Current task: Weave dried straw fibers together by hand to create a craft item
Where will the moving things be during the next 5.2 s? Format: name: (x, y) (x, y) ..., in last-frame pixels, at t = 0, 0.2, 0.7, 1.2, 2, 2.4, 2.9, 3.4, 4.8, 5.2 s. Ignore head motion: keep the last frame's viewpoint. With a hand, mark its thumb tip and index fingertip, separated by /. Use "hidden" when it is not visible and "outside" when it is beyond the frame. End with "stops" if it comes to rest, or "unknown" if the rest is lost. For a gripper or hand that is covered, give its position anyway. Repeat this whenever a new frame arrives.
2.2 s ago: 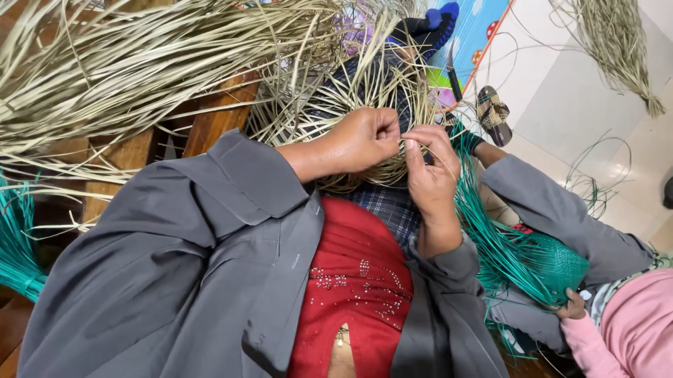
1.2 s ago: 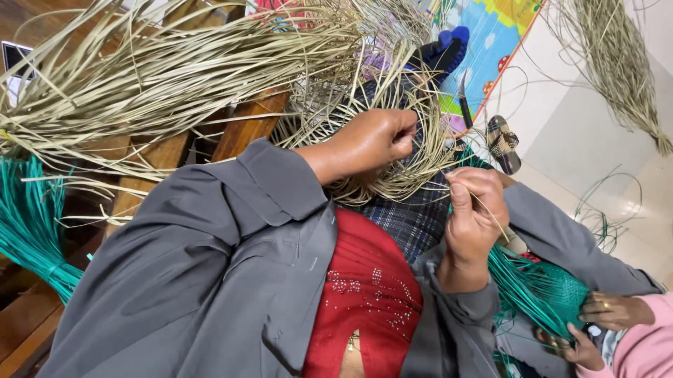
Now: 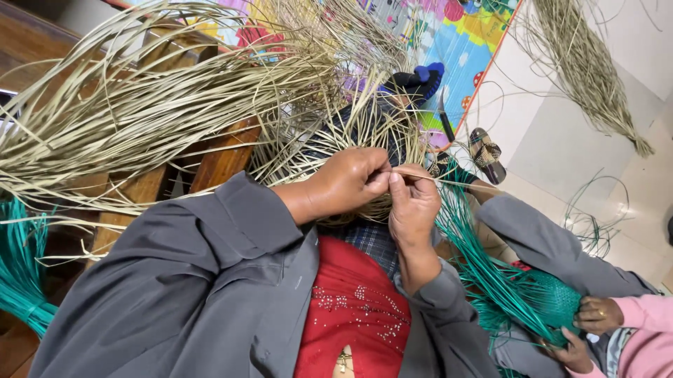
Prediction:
single dried straw strand: (402, 172) (405, 182) (408, 207) (415, 214) (436, 218) (455, 224) (406, 194) (400, 193) (467, 184) (416, 173)
left hand: (389, 176)/(377, 178) (390, 176)/(379, 178) (380, 163)/(370, 165) (362, 122)/(355, 131) (311, 111)/(309, 112) (300, 107)/(301, 108) (383, 188)/(382, 183) (372, 186)/(373, 180) (392, 152)/(388, 152) (395, 173)/(387, 171)
right hand: (390, 174)/(393, 173) (391, 176)/(393, 176) (394, 194)/(395, 197) (404, 205)/(402, 206) (439, 230)/(441, 227) (464, 234)/(467, 237) (397, 192)/(398, 191) (396, 197)/(396, 199) (485, 186)/(473, 175) (398, 166)/(400, 161)

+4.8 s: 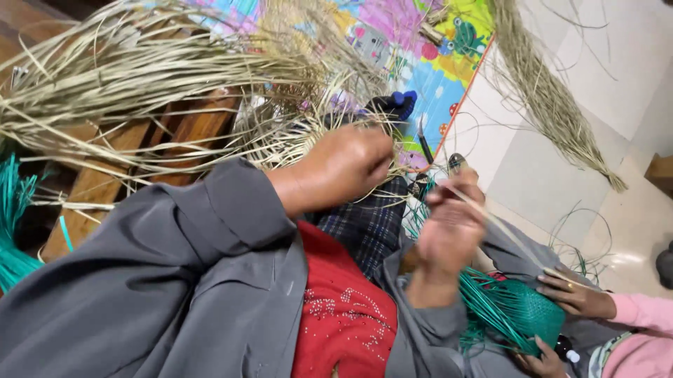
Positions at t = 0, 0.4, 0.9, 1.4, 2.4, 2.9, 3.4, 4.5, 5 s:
single dried straw strand: (454, 191) (405, 182) (410, 187) (416, 193) (434, 221) (407, 188) (404, 209) (413, 211) (420, 209)
left hand: (382, 158)/(379, 158) (384, 180)/(377, 178) (376, 205)/(370, 204) (379, 243)/(374, 248) (377, 163)/(380, 165) (381, 186)/(378, 190) (374, 176)/(373, 181) (379, 174)/(377, 182) (397, 202)/(396, 204)
right hand: (471, 194)/(460, 183) (388, 176)/(389, 171) (396, 182)/(397, 178) (419, 188)/(419, 183) (426, 203)/(420, 202) (391, 185)/(392, 180) (391, 198)/(389, 203) (406, 210)/(406, 208) (409, 201)/(413, 197)

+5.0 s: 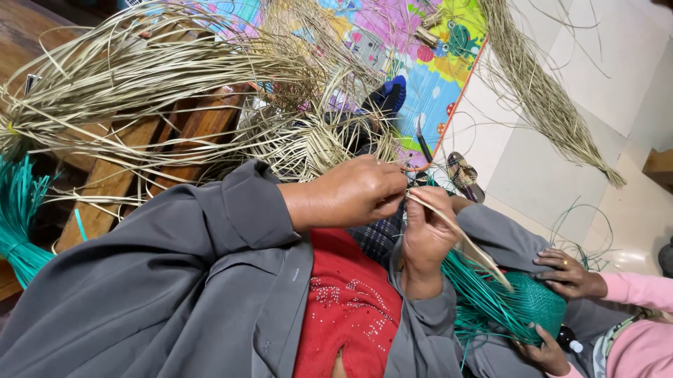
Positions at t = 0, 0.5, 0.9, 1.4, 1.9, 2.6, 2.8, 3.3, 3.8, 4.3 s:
single dried straw strand: (419, 201) (415, 190) (535, 220) (377, 170) (411, 176) (413, 196) (404, 183) (376, 180) stops
left hand: (396, 194)/(395, 196) (385, 190)/(382, 191) (336, 133)/(335, 131) (361, 178)/(356, 179) (370, 210)/(366, 210) (360, 241)/(353, 240) (292, 122)/(297, 107) (373, 177)/(381, 164) (371, 180)/(376, 159) (374, 187)/(371, 187)
right hand: (408, 194)/(412, 190) (410, 190)/(414, 191) (533, 221)/(535, 223) (371, 176)/(367, 163) (421, 167)/(411, 167) (430, 170)/(424, 166) (421, 169)/(416, 162) (382, 174)/(374, 174) (376, 173)/(371, 177) (376, 174)/(372, 170)

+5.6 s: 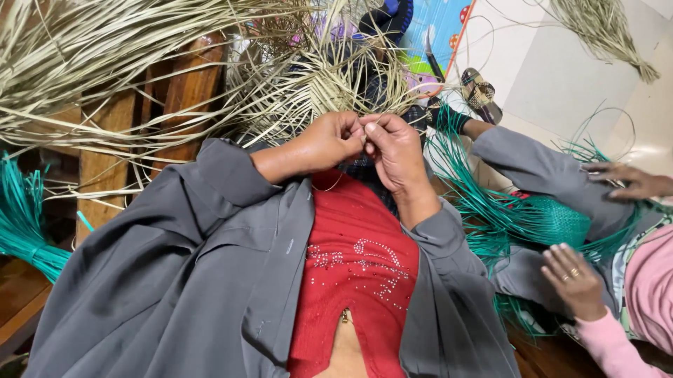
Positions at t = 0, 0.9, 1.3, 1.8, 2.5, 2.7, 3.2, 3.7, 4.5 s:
single dried straw strand: (365, 134) (383, 118) (365, 131) (372, 139) (390, 139) (338, 96) (7, 92) (266, 120) (464, 142)
left hand: (365, 142)/(360, 145) (367, 152)/(364, 153) (347, 144)/(348, 136) (363, 162)/(359, 159) (311, 149)/(307, 154) (171, 72)/(177, 78) outside (399, 121)/(397, 126) (199, 18)/(199, 20)
right hand: (367, 127)/(364, 121) (387, 114)/(383, 109) (369, 144)/(365, 134) (382, 138)/(377, 139) (493, 142)/(488, 138) (499, 151)/(495, 147) (509, 150)/(505, 148) (406, 128)/(405, 120) (517, 166)/(514, 167)

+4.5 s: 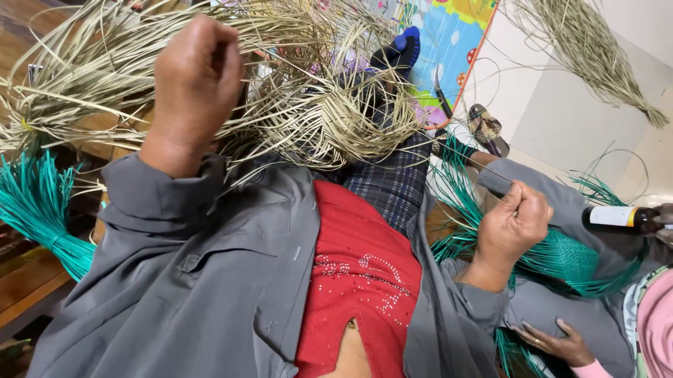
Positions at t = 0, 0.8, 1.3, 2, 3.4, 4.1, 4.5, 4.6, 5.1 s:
single dried straw strand: (463, 160) (329, 143) (403, 234) (430, 212) (298, 152) (376, 139) (311, 49) (289, 50) (415, 115)
left hand: (231, 44)/(232, 45) outside (351, 68)/(351, 70) (373, 130)/(371, 132) outside/(26, 89) (429, 232)/(456, 231) (380, 122)/(373, 115) (373, 118)/(367, 111) (330, 88)/(330, 88)
right hand: (514, 186)/(512, 188) (609, 229)/(604, 217) (461, 105)/(468, 100) (524, 57)/(522, 54) (378, 168)/(382, 163) (383, 155)/(382, 144) (381, 129)/(388, 127) (383, 123)/(386, 118) (496, 91)/(491, 92)

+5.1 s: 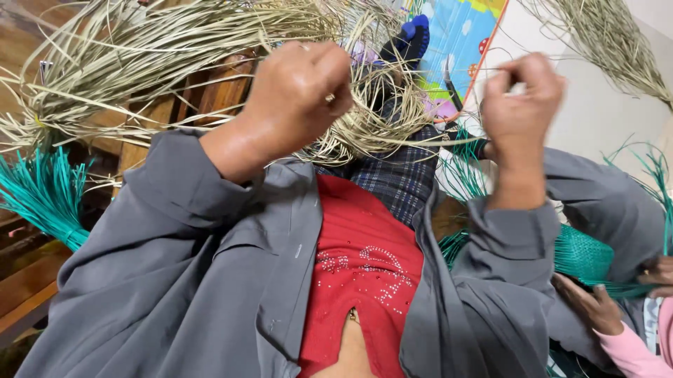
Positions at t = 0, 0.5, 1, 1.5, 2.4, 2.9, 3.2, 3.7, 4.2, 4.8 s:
single dried straw strand: (421, 105) (352, 56) (330, 89) (334, 92) (334, 101) (348, 124) (356, 137) (370, 159) (421, 145) hidden
partly woven straw piece: (355, 124) (355, 124) (353, 104) (355, 107) (345, 110) (339, 115) (334, 119) (338, 112) (344, 116) (346, 112)
left hand: (333, 79)/(332, 80) (333, 56)/(329, 59) (325, 94)/(319, 97) (325, 96)/(317, 98) (332, 113)/(327, 116) (336, 115)/(331, 119) (335, 114)/(331, 120) (335, 115)/(332, 120) (331, 114)/(331, 120) (347, 118)/(342, 123)
right hand: (505, 77)/(500, 79) (551, 90)/(578, 57) (350, 133)/(347, 115) (348, 140)/(342, 123) (349, 120)/(340, 101) (342, 105)/(340, 102) (349, 106)/(353, 104) (347, 139)/(347, 133) (380, 117)/(383, 113) (350, 131)/(356, 132)

